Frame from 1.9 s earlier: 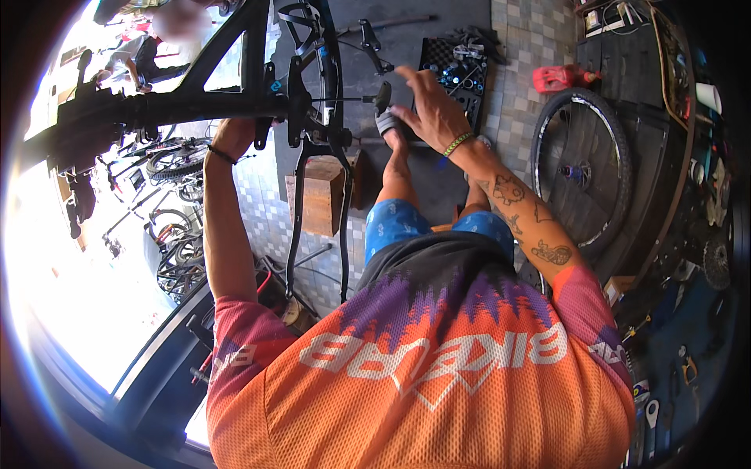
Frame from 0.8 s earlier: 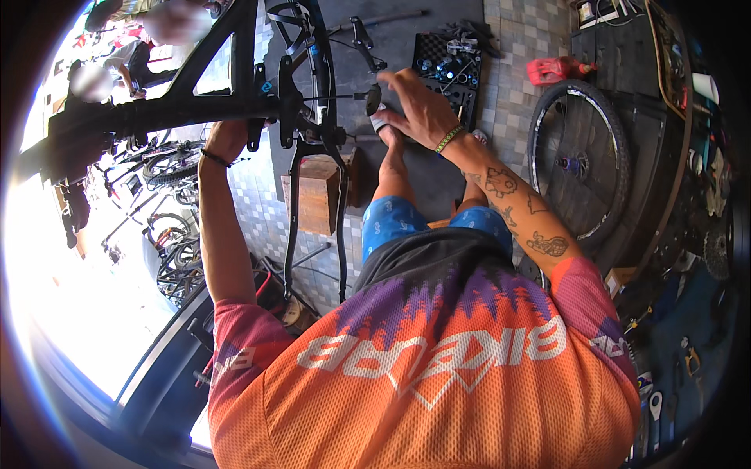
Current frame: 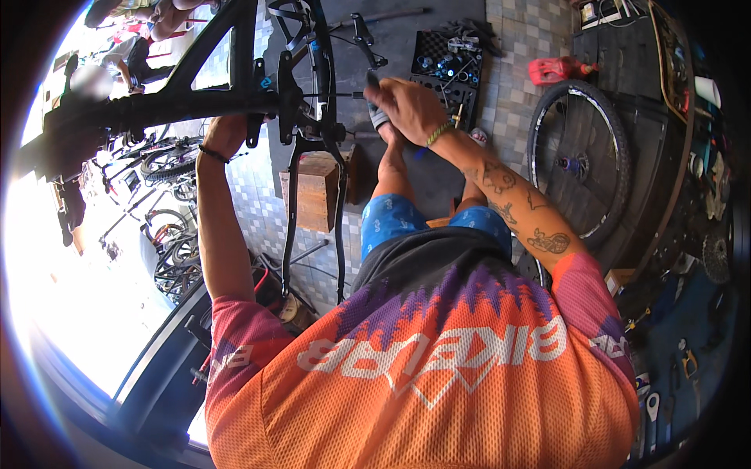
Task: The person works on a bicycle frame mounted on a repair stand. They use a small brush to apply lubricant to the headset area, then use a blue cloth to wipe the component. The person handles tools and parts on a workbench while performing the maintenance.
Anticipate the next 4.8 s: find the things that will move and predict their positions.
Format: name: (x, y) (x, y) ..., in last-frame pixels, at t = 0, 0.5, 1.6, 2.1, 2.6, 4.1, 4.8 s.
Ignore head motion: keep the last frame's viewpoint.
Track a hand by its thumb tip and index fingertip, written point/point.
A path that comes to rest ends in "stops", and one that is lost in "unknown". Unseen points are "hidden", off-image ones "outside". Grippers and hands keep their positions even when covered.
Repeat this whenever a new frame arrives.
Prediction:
black T-handle hex wrench: (366, 93) (369, 93) (424, 83) (552, 179) (555, 229) (528, 151) hidden
left hand: (258, 109)/(264, 99) (248, 105)/(263, 94) (259, 109)/(266, 98) (230, 98)/(240, 91) (512, 192)/(520, 152) (535, 158)/(538, 152) (680, 191)/(697, 186)
right hand: (367, 93)/(383, 96) (379, 90)/(389, 89) (415, 91)/(413, 86) (540, 181)/(544, 175) (531, 254)/(549, 240) (658, 241)/(667, 239) (659, 297)/(653, 287)

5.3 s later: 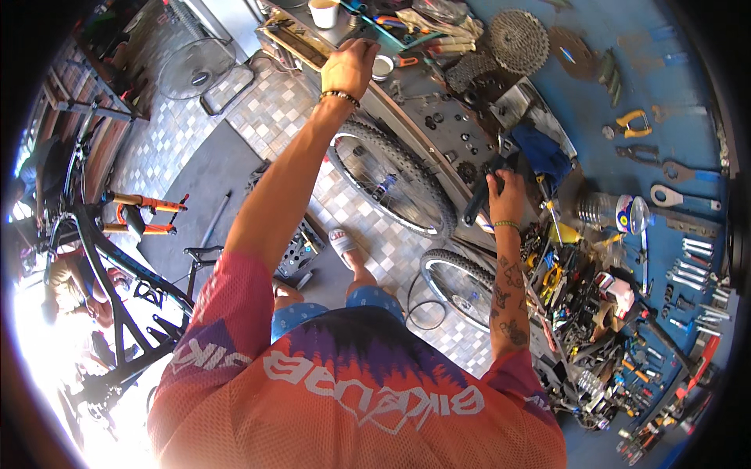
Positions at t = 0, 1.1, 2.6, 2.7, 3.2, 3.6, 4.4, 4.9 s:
thin black grease brush: hidden (200, 416) (165, 346) (163, 346) (158, 346) (172, 357) (158, 344) (164, 335)
left hand: (373, 48)/(367, 47) (198, 422)/(198, 413) (166, 350)/(169, 344) (165, 350)/(167, 345) (161, 350)/(162, 346) (172, 358)/(167, 354) (162, 348)/(163, 343) (161, 337)/(170, 334)
right hand: (489, 177)/(499, 172) (178, 301)/(173, 286) (178, 307)/(168, 289) (177, 307)/(168, 288) (173, 311)/(163, 294) unknown

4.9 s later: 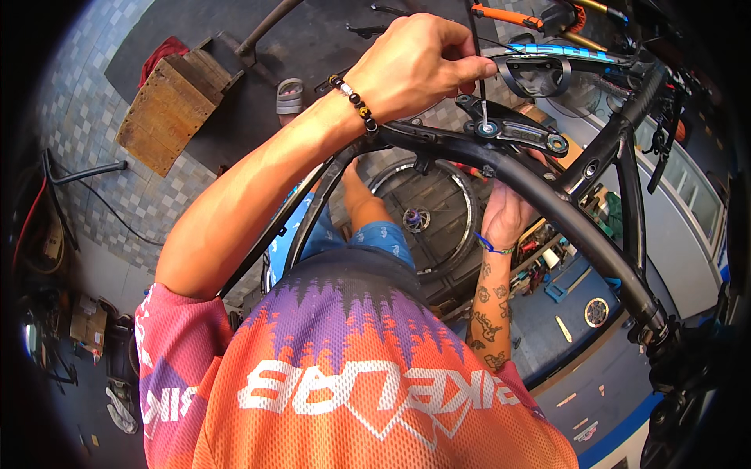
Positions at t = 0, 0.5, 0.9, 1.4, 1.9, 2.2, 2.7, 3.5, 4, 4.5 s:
thin black grease brush: (479, 61) (461, 63) (457, 67) (476, 65) (527, 71) (490, 71) (444, 76) (217, 169) (488, 289) (538, 268)
left hand: (491, 70)/(466, 76) (476, 70)/(467, 77) (473, 74)/(469, 75) (487, 88)/(478, 79) (521, 79)/(498, 69) (501, 62)/(476, 73) (449, 62)/(447, 74) (154, 195)/(198, 151) (487, 303)/(488, 281) (527, 275)/(528, 270)
right hand: (515, 175)/(535, 149) (516, 175)/(535, 149) (516, 176)/(534, 150) (516, 176)/(533, 149) (513, 178)/(534, 151) (512, 178)/(535, 151) (515, 173)/(533, 146) (507, 139)/(505, 109) (448, 244)/(451, 228) (445, 324)/(445, 319)

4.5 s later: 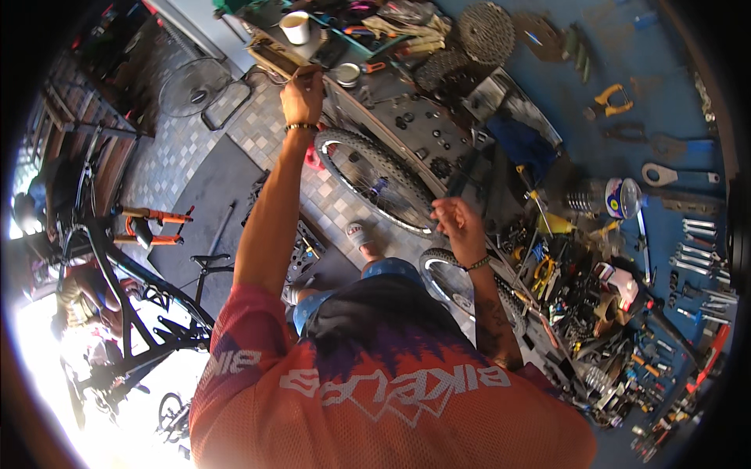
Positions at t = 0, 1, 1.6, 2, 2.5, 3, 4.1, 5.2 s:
thin black grease brush: (293, 68) (412, 169) (354, 181) (298, 210) (210, 324) (182, 345) (181, 330) hidden
small metal pivot washer: hidden (453, 136) (377, 156) (310, 183) (217, 287) hidden hidden hidden
left hand: (318, 74)/(317, 70) (425, 183)/(428, 174) (346, 198)/(346, 192) (296, 224)/(297, 213) (222, 343)/(217, 332) (187, 354)/(185, 348) (180, 334)/(183, 331) (178, 328)/(177, 325)
right hand: (436, 210)/(435, 204) (448, 142)/(449, 132) (384, 154)/(376, 145) (316, 179)/(308, 177) (217, 291)/(205, 273) (196, 317)/(186, 289) stops

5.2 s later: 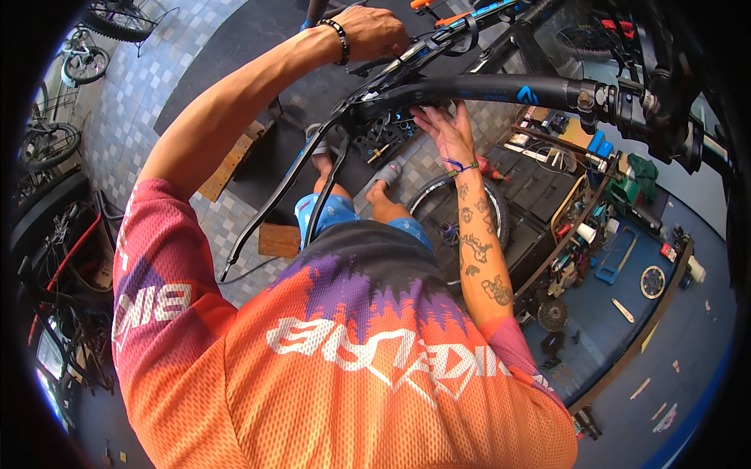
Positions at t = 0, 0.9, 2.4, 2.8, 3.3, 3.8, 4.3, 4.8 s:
left hand: (389, 48)/(391, 46) (350, 21)/(343, 16) (354, 14)/(364, 6) (363, 5)/(361, 22) (349, 9)/(351, 8) (349, 11)/(361, 18) (358, 16)/(360, 13) outside/(356, 19)
right hand: (429, 110)/(444, 88) (360, 14)/(365, 13) (394, 50)/(404, 41) (395, 41)/(392, 44) (393, 47)/(401, 46) (394, 57)/(408, 44) (388, 45)/(389, 43) (390, 45)/(395, 42)

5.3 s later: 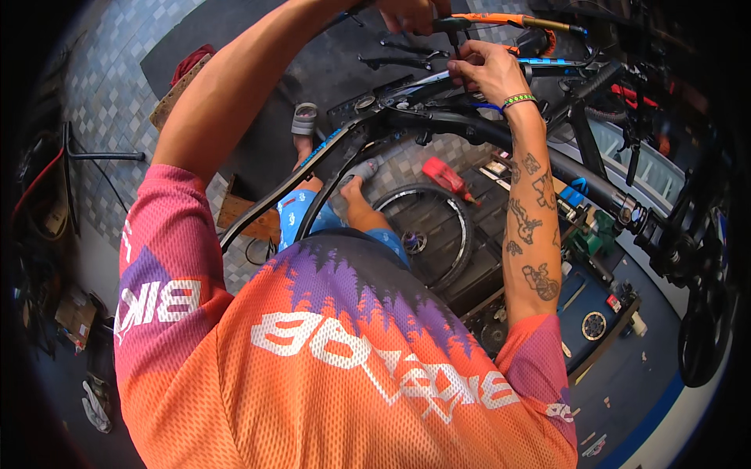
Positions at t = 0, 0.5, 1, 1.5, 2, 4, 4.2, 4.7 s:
left hand: (442, 24)/(434, 27) (463, 17)/(439, 36) (462, 13)/(460, 28) (448, 32)/(435, 32) (456, 35)/(455, 35) (444, 23)/(439, 29) (452, 11)/(454, 18) (447, 28)/(446, 31)

